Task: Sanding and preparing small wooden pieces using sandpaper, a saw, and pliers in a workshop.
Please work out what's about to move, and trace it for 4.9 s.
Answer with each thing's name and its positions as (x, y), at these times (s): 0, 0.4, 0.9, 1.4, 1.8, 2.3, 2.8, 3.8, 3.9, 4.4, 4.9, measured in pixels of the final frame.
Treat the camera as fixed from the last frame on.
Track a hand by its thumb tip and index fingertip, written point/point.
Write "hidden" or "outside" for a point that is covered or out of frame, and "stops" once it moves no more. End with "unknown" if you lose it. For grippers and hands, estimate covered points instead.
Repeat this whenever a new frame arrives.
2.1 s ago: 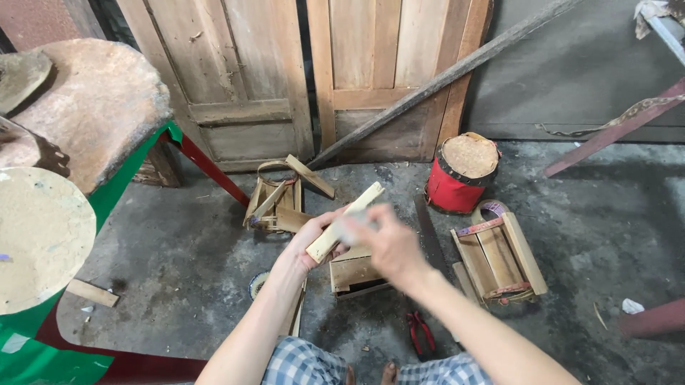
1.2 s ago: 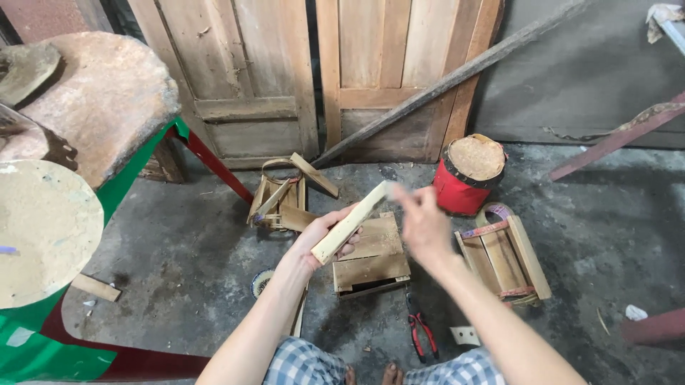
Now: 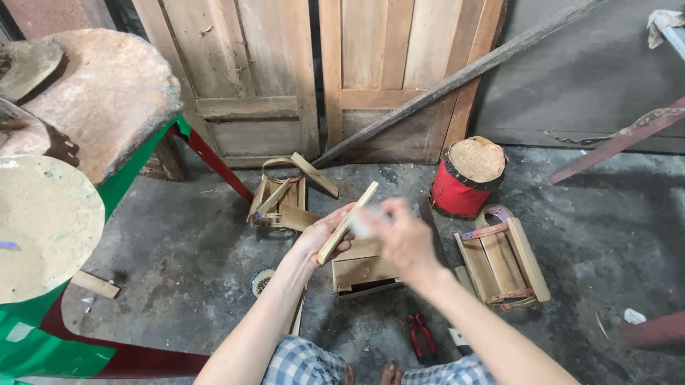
pale narrow wooden strip: (348, 222) (352, 224) (352, 226) (349, 226) (351, 226) (354, 229) (358, 233) (349, 216) (351, 222) (350, 223) (283, 270)
folded piece of sandpaper: (363, 222) (384, 207) (378, 208) (369, 216) (387, 203) (413, 189) (395, 189) (343, 254) (353, 247) (368, 216) (433, 246)
left hand: (348, 216)/(355, 204) (354, 217)/(361, 206) (353, 219)/(361, 208) (352, 218)/(359, 208) (351, 220)/(359, 210) (357, 221)/(364, 217) (358, 224)/(364, 219) (343, 210)/(351, 198) (346, 213)/(354, 201) (347, 215)/(354, 202) (287, 262)/(280, 252)
right hand: (360, 241)/(337, 239) (382, 217)/(363, 213) (397, 211)/(377, 207) (388, 223)/(362, 217) (404, 214)/(382, 208) (432, 211)/(416, 194) (415, 213)/(397, 194) (362, 251)/(331, 248) (362, 245)/(338, 242) (378, 228)/(358, 219) (446, 252)/(432, 247)

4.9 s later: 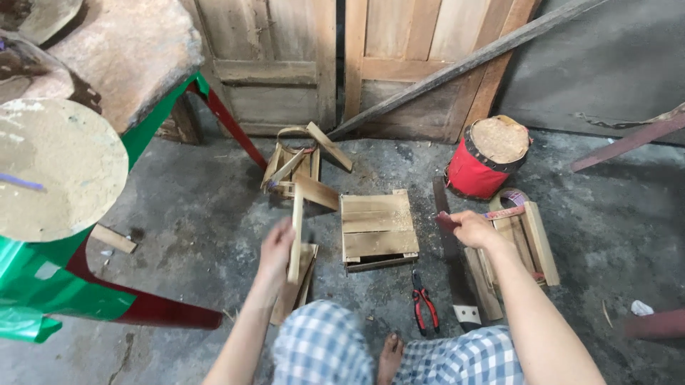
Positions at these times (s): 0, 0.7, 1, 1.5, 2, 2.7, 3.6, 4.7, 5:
pale narrow wooden strip: (295, 235) (294, 273) (290, 288) stops
folded piece of sandpaper: (445, 222) (419, 202) (388, 195) (448, 290) (402, 234) (451, 303) (407, 227) (402, 167) (357, 171)
left hand: (300, 228)/(293, 218) (298, 269)/(296, 261) (335, 246)/(321, 230) (353, 239)/(340, 230) (355, 240)/(341, 230) (356, 242)/(341, 233) (388, 238)/(403, 208) (339, 158)/(336, 156) (330, 163)/(330, 163)
right hand: (458, 229)/(445, 224) (434, 207)/(421, 207) (400, 207)/(386, 193) (460, 286)/(457, 285) (412, 248)/(396, 232) (463, 299)/(456, 308) (412, 221)/(404, 212) (405, 164)/(398, 158) (362, 172)/(353, 168)

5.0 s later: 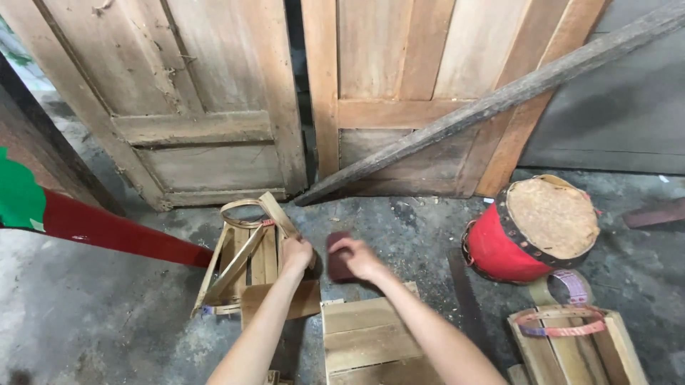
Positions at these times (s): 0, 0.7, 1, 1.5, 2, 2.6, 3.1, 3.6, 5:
folded piece of sandpaper: (339, 257) (324, 245) (377, 228) (382, 245) (407, 254) (413, 243) (444, 266) (434, 199) (423, 242)
left hand: (302, 240)/(303, 236) (299, 250)/(298, 241) (307, 252)/(307, 243) (339, 316)/(314, 288) (351, 355)/(321, 324) (348, 349)/(318, 328) (348, 350)/(319, 329) (353, 353)/(321, 330) (352, 354)/(324, 326)
right hand: (347, 257)/(333, 253) (320, 240)/(312, 244) (387, 223)/(380, 224) (387, 238)/(375, 231) (420, 255)/(402, 257) (434, 259)/(423, 229) (472, 270)/(456, 257) (444, 207)/(446, 196) (434, 250)/(428, 237)

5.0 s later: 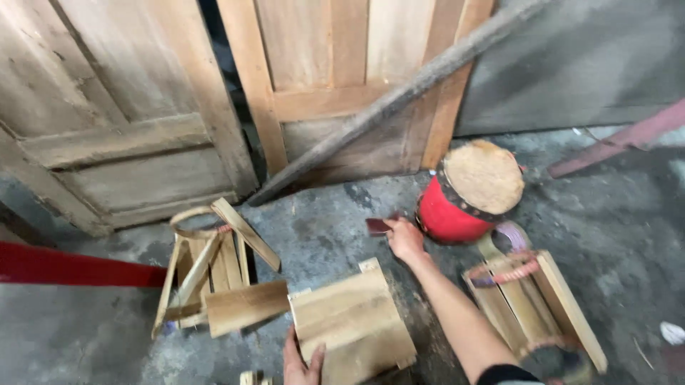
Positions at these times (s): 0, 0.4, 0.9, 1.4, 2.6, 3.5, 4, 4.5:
folded piece of sandpaper: (378, 226) (428, 342) (346, 360) (338, 346) stops
hand saw with black handle: (460, 334) (460, 334) (460, 334) (465, 355) (481, 363) (598, 370) outside outside
left hand: (321, 346)/(292, 324) (319, 347)/(288, 326) (337, 358)/(330, 349) (321, 340)/(326, 343) (325, 340)/(327, 335) stops
right hand: (389, 231)/(383, 220) (447, 347)/(438, 336) outside/(427, 375) outside outside outside/(623, 383) (561, 342)/(598, 314) (597, 354)/(606, 321)

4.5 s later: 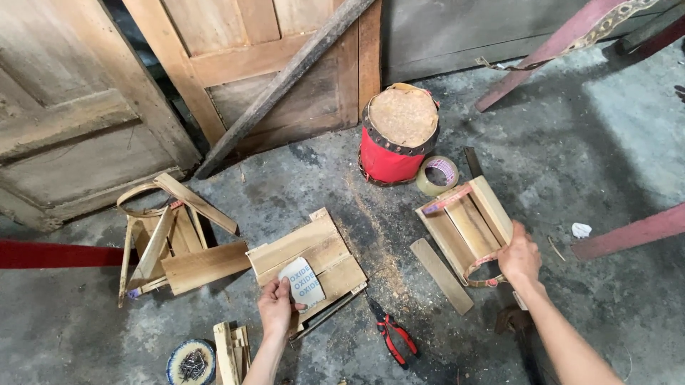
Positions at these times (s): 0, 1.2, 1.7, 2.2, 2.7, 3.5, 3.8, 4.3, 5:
folded piece of sandpaper: (302, 283) (345, 294) (344, 199) (376, 272) (340, 181) (380, 202) (376, 218) (372, 240) (382, 239)
left hand: (286, 280)/(290, 279) (331, 285)/(338, 281) (335, 321)/(317, 275) (330, 319)/(316, 274) (318, 295)/(315, 277) (313, 304)/(311, 277) (323, 317)/(313, 276) (330, 328)/(317, 282) (395, 353)/(408, 340)
right hand: (508, 248)/(514, 221) (346, 297)/(341, 295) (360, 202)/(345, 189) (394, 272)/(369, 265) (347, 181)/(338, 171) (392, 203)/(380, 192) (392, 230)/(381, 210) (381, 245)/(371, 228) (393, 245)/(383, 227)

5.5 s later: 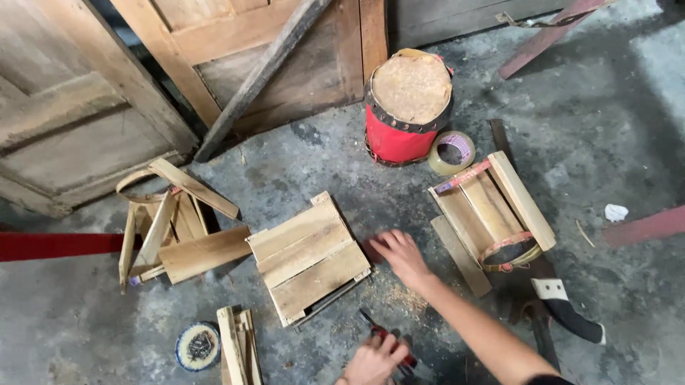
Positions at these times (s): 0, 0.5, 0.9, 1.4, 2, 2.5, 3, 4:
folded piece of sandpaper: (374, 249) (321, 359) (387, 318) (373, 304) (400, 297) (407, 249) (399, 261) (425, 344)
red-handled pliers: (390, 344) (253, 374) (270, 365) (323, 359) (337, 352) (341, 360) (349, 365) (294, 304)
left hand: (399, 367)/(400, 350) (228, 376)/outside (248, 370)/(252, 369) (305, 359)/(310, 350) (332, 343)/(340, 333) (337, 346)/(341, 340) (344, 355)/(345, 348) (267, 298)/(272, 296)
right hand: (397, 254)/(372, 240) (328, 363)/(306, 369) (396, 337)/(375, 327) (373, 311)/(361, 308) (415, 308)/(394, 289) (425, 259)/(407, 239) (417, 273)/(394, 253) (443, 349)/(414, 335)

